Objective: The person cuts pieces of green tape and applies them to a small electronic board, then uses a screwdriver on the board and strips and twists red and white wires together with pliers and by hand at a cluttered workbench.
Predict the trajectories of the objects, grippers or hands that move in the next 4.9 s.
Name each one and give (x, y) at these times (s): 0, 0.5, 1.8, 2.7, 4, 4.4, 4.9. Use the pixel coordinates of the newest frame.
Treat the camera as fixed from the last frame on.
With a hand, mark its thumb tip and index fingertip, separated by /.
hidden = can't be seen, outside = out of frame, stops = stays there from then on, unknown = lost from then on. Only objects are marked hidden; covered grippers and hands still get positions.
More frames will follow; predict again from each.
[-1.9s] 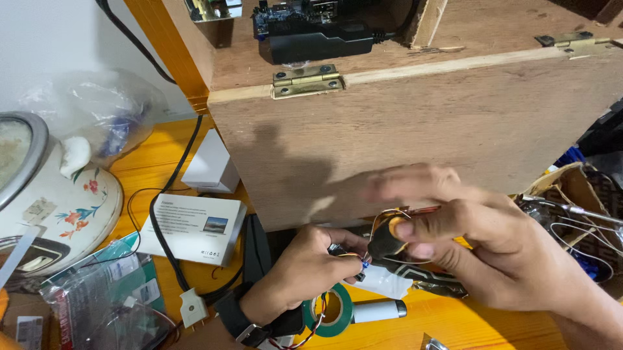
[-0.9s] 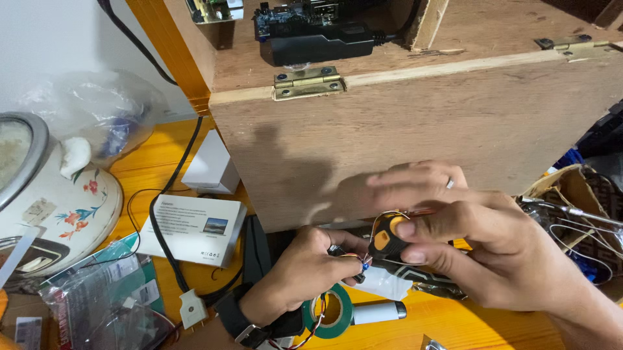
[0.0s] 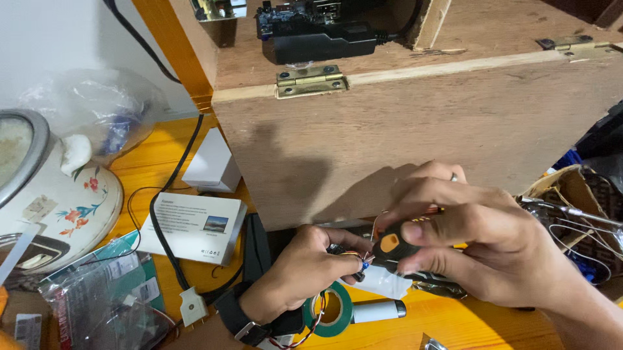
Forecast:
black and orange screwdriver: (390, 245) (397, 239) (442, 249) hidden (444, 316) stops
small electronic board with red and white wires: (359, 263) (359, 265) (316, 228) (339, 258) (345, 257) (353, 261) (373, 266)
left hand: (363, 261)/(371, 254) (363, 262)/(369, 254) (322, 226)/(334, 208) (351, 262)/(360, 256) (358, 268)/(361, 253) (352, 269)/(365, 257) (381, 277)/(383, 270)
right hand: (411, 276)/(412, 241) (411, 266)/(418, 225) (439, 223)/(424, 197) (395, 273)/(386, 250) (398, 249)/(375, 252) (401, 249)/(377, 251) (427, 279)/(404, 260)

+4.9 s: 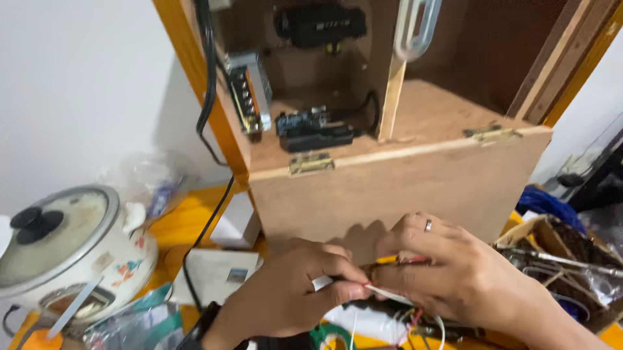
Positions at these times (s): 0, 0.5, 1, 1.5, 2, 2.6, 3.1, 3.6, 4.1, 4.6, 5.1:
small electronic board with red and white wires: (358, 286) (353, 250) (345, 260) (349, 263) (342, 250) (326, 280) (354, 260) (367, 264) (356, 253) (326, 261) (323, 261)
left hand: (363, 292)/(366, 290) (353, 251)/(344, 247) (361, 246)/(369, 244) (352, 261)/(356, 259) (337, 247)/(343, 245) (341, 269)/(349, 272) (354, 265)/(352, 260) (376, 268)/(374, 270) (360, 243)/(371, 243) (304, 189)/(320, 200) (322, 207)/(340, 208)
right hand: (396, 296)/(378, 280) (391, 229)/(385, 231) (385, 220)/(399, 244) (516, 157)/(431, 157) (408, 282)/(406, 262) (383, 273)/(389, 253) (411, 211)/(404, 231) (405, 214)/(400, 218) (407, 236)/(398, 229) (508, 243)/(481, 249) (424, 255)/(411, 245)

